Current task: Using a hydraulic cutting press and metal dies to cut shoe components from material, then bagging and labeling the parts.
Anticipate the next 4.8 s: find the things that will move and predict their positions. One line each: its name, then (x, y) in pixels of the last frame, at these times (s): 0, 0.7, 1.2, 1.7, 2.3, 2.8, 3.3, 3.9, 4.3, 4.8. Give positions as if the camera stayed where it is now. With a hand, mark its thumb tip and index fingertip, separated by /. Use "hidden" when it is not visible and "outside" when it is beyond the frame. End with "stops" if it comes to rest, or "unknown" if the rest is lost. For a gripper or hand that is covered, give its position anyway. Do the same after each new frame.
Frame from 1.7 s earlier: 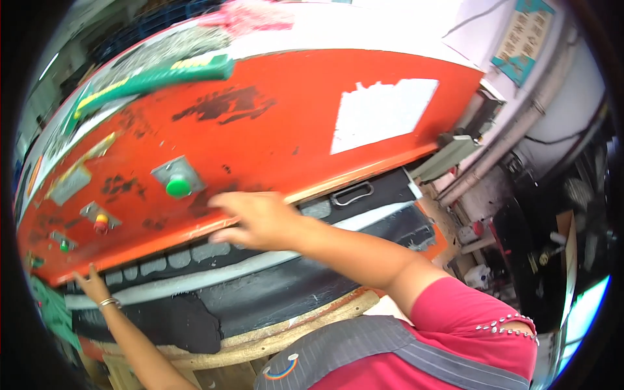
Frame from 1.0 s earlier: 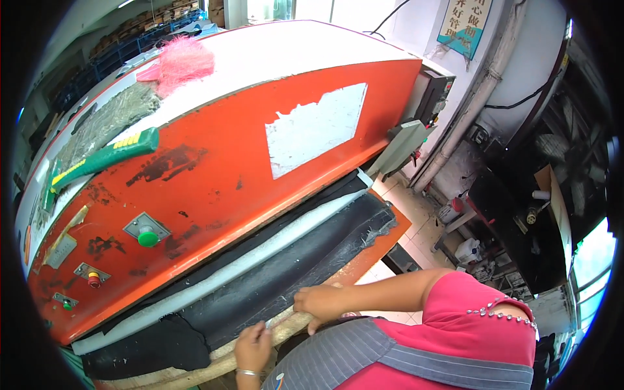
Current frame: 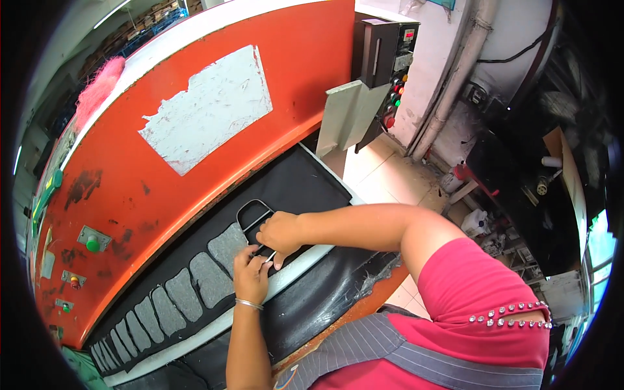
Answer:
metal cutting die: (257, 224) (271, 231) (275, 227) (291, 232) (303, 193) (310, 192) (306, 202) (297, 185) (283, 181) (283, 181)
black cut fabric piece: hidden hidden hidden hidden (279, 226) (283, 236) (253, 341) (188, 374) hidden hidden
left hand: (268, 265)/(264, 259) (286, 269)/(282, 268) (293, 247)/(287, 247) (287, 259)/(279, 250) (273, 238)/(243, 218) (271, 243)/(257, 238) (238, 347)/(228, 341) (181, 379)/(158, 380) (91, 327)/(84, 337) (157, 334)/(157, 330)
right hand: (280, 267)/(269, 240) (300, 268)/(283, 248) (307, 257)/(297, 244) (279, 245)/(281, 224) (332, 202)/(325, 199) (327, 229)/(329, 206) (333, 229)/(336, 212) (318, 213)/(315, 189) (138, 294)/(125, 266) (216, 318)/(214, 303)

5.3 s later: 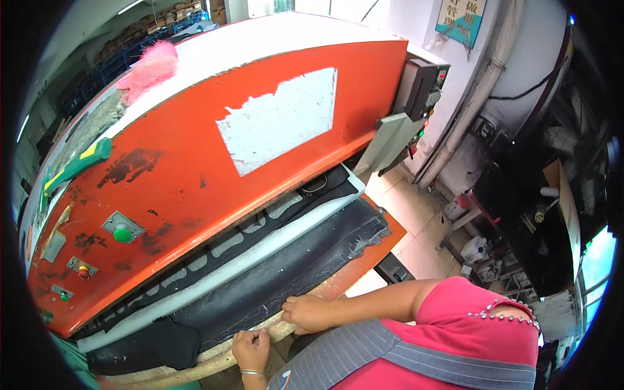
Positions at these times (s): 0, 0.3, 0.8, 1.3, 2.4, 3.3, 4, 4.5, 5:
metal cutting die: (313, 184) (313, 184) (335, 209) (337, 203) (337, 213) stops
green-handled hammer: (73, 169) (73, 169) (73, 169) (73, 169) (118, 175) (414, 196) (377, 191) (392, 241) (392, 233)
left hand: (264, 333)/(260, 335) (289, 336)/(285, 341) (346, 301)/(342, 301) (346, 292)/(341, 293) (315, 358)/(310, 352) (347, 323)/(345, 321) (338, 319)/(336, 316) stops
right hand: (301, 332)/(291, 319) (322, 254)/(317, 232) (350, 246)/(333, 219) (353, 235)/(339, 213) (188, 229)/(195, 211) (413, 255)/(416, 246) (403, 210)/(407, 205) (421, 260)/(422, 253) (420, 255)/(423, 248)

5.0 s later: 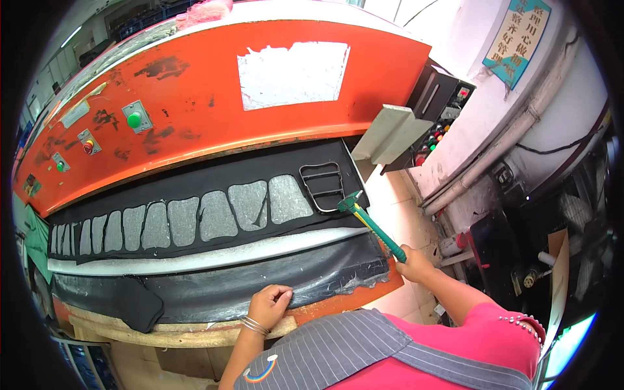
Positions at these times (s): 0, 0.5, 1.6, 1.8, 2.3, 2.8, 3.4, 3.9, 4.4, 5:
metal cutting die: (323, 187) (323, 187) (328, 175) (335, 187) (295, 252) (237, 289) (244, 299) stops
green-handled hammer: (371, 226) (357, 39) hidden hidden hidden hidden hidden hidden hidden hidden
stack of black cut fabric pieces: (137, 303) (137, 303) (137, 303) (137, 303) (137, 303) (137, 303) (148, 304) (150, 306) (134, 299) (134, 299)
black cut fabric piece: hidden hidden hidden hidden (244, 260) (139, 304) (150, 298) (112, 305) (124, 327) (144, 324)
left hand: (289, 293)/(289, 291) (288, 292)/(288, 290) (306, 209)/(300, 199) (335, 220)/(306, 187) (241, 266)/(250, 256) (130, 295)/(131, 293) (133, 292)/(130, 292) (108, 322)/(104, 321) (117, 340)/(115, 346) (141, 345)/(132, 346)
right hand: (396, 262)/(401, 257) (365, 59)/(350, 57) (334, 196)/(329, 178) (346, 200)/(336, 185) (314, 250)/(273, 244) (239, 332)/(239, 300) (153, 307)/(163, 286) (159, 312)/(157, 295) (158, 311)/(145, 274) (153, 297)/(142, 298)

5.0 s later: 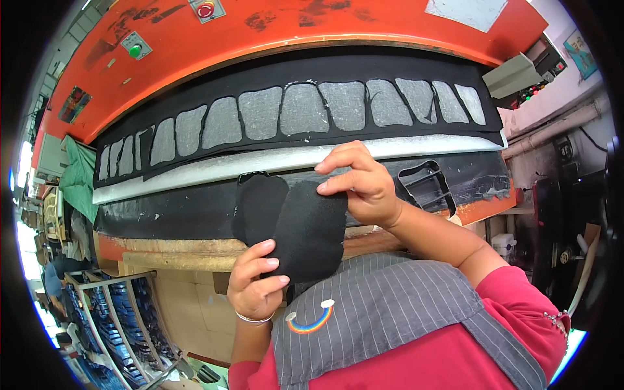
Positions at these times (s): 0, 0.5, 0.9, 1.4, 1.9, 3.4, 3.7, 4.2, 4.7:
stack of black cut fabric pieces: (259, 205) (259, 205) (259, 205) (259, 205) (259, 205) (285, 220) (295, 217) (294, 209) (266, 198)
black cut fabric piece: (310, 232) (310, 218) (319, 229) (328, 256) (371, 228) hidden hidden hidden hidden
left hand: (285, 269)/(281, 273) (308, 264)/(314, 266) (272, 255)/(281, 226) (295, 259)/(308, 259) (338, 239)/(348, 244) (246, 200)/(260, 207) (255, 201)/(269, 198) (256, 195)/(260, 184) (240, 198)/(239, 184)
right hand: (331, 190)/(323, 190) (336, 167)/(330, 172) (326, 175)/(322, 179) (343, 229)/(335, 223) (394, 233)/(399, 228) (310, 237)/(304, 197) (325, 234)/(325, 191) (327, 234)/(328, 185) (335, 236)/(322, 220)

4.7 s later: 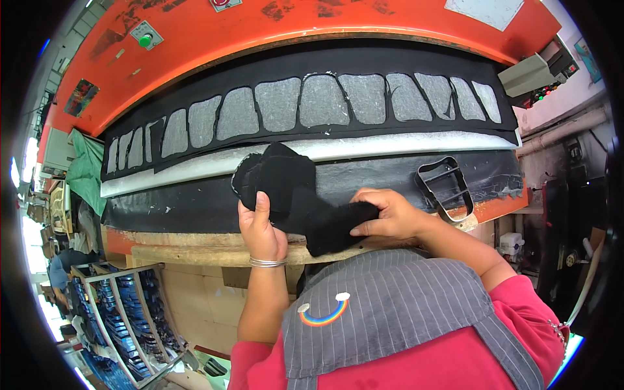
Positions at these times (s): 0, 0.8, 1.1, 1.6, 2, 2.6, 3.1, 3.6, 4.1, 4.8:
stack of black cut fabric pieces: (288, 192) (306, 212) (309, 210) (319, 199) (321, 193) (297, 192) (240, 283) (252, 245) (338, 198) (385, 208)
left hand: (258, 192)/(257, 177) (269, 210)/(276, 190) (275, 187)/(283, 178) (282, 190)/(299, 182) (323, 222)/(287, 170) (288, 207)/(281, 179) (232, 255)/(256, 235) (257, 225)/(268, 198) (308, 213)/(307, 189) (359, 229)/(346, 198)
right hand: (356, 232)/(343, 215) (330, 237)/(317, 210) (331, 252)/(314, 234) (335, 220)/(332, 193) (334, 214)/(334, 158) (324, 236)/(313, 184) (336, 313)/(318, 299) (316, 251)/(293, 224) (370, 176)/(339, 187) (393, 187)/(376, 196)

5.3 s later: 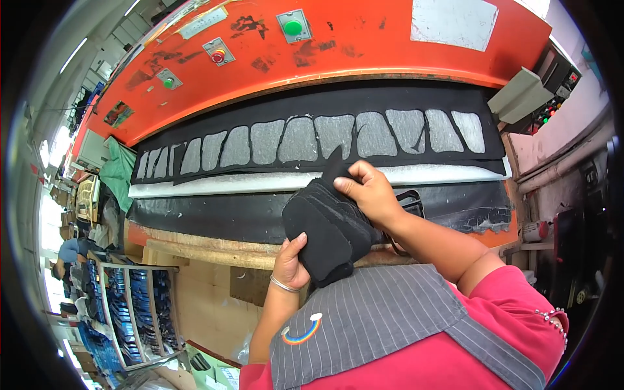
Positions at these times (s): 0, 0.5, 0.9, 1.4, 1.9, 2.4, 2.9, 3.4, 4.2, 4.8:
stack of black cut fabric pieces: (328, 224) (272, 213) (247, 226) (236, 255) (240, 264) (251, 284) (254, 285) (267, 248) (295, 225) (306, 230)
left hand: (306, 236)/(311, 216) (258, 210)/(259, 198) (234, 238)/(239, 219) (230, 267)/(224, 249) (237, 277)/(223, 261) (243, 308)/(233, 288) (246, 308)/(236, 289) (260, 259)/(251, 244) (292, 240)/(271, 214) (317, 241)/(280, 214)
right hand: (337, 181)/(341, 182) (302, 214)/(281, 206) (286, 235)/(261, 231) (282, 257)/(253, 255) (285, 269)/(256, 265) (291, 303)/(268, 294) (292, 302)/(272, 286) (278, 237)/(266, 220) (307, 233)/(298, 195) (316, 249)/(300, 196)

